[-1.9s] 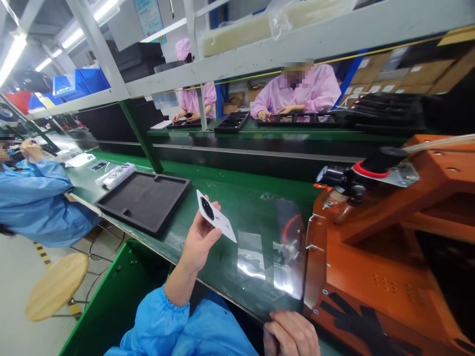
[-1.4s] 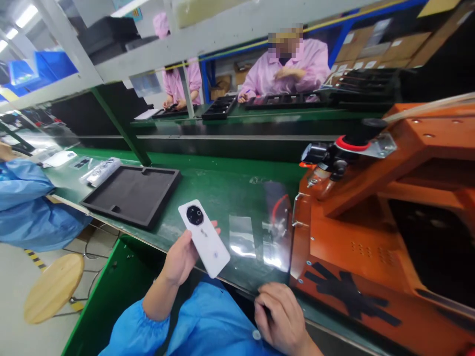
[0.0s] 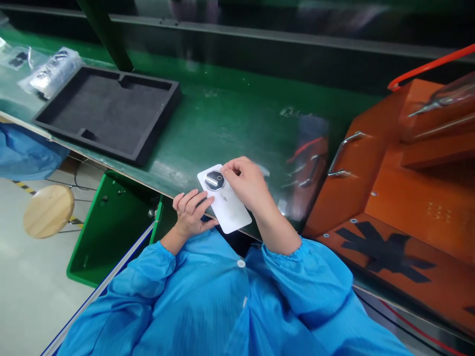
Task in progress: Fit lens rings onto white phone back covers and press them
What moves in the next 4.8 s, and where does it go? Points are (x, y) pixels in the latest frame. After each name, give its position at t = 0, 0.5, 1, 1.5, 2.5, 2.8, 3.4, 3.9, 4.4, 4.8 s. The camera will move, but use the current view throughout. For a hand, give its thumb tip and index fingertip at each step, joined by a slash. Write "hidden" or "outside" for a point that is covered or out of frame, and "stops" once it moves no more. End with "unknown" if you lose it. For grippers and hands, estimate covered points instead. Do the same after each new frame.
white phone back cover: (224, 199) (223, 200) (222, 199) (221, 199) (221, 199) (221, 199) (220, 199) (216, 212) outside outside
left hand: (216, 218)/(206, 202) (218, 223)/(208, 203) (220, 224)/(212, 200) (219, 225)/(213, 200) (219, 225)/(213, 199) (219, 224)/(212, 200) (218, 225)/(213, 200) (201, 223)/(199, 196) (198, 217)/(200, 191) (197, 215)/(196, 192)
right hand: (222, 168)/(222, 176) (218, 172)/(219, 181) (221, 173)/(220, 179) (221, 173)/(220, 179) (222, 173)/(221, 178) (222, 174)/(221, 178) (227, 172)/(224, 164) (233, 233)/(224, 222) outside outside

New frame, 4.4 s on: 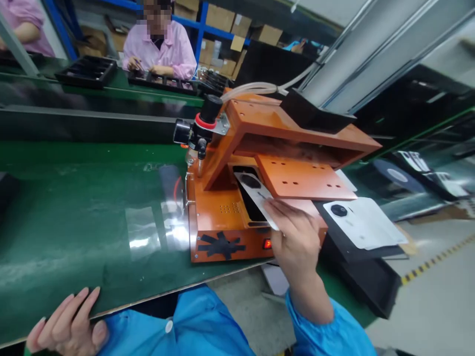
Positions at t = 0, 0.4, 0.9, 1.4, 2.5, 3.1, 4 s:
white phone back cover: (259, 196) (255, 190) (250, 193) (250, 199) (250, 199) (250, 199) hidden
right hand: (280, 225)/(261, 204) (272, 211)/(252, 194) (250, 218)/(247, 196) (258, 227)/(276, 198) (302, 252)/(309, 239) (308, 261)/(312, 246) (164, 288)/(159, 288)

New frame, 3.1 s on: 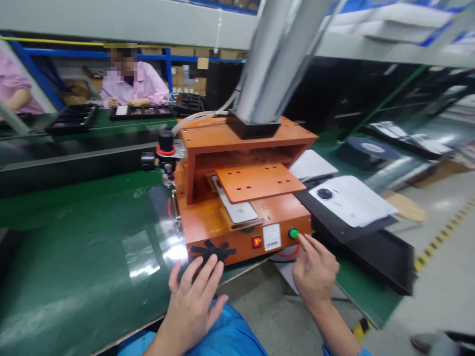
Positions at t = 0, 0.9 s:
left hand: (224, 290)/(223, 267) (109, 237)/(112, 240)
right hand: (304, 253)/(302, 238) (169, 307)/(164, 308)

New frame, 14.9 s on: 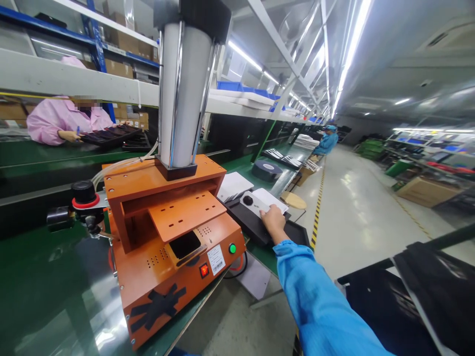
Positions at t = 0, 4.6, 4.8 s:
white phone back cover: (256, 206) (243, 217) hidden

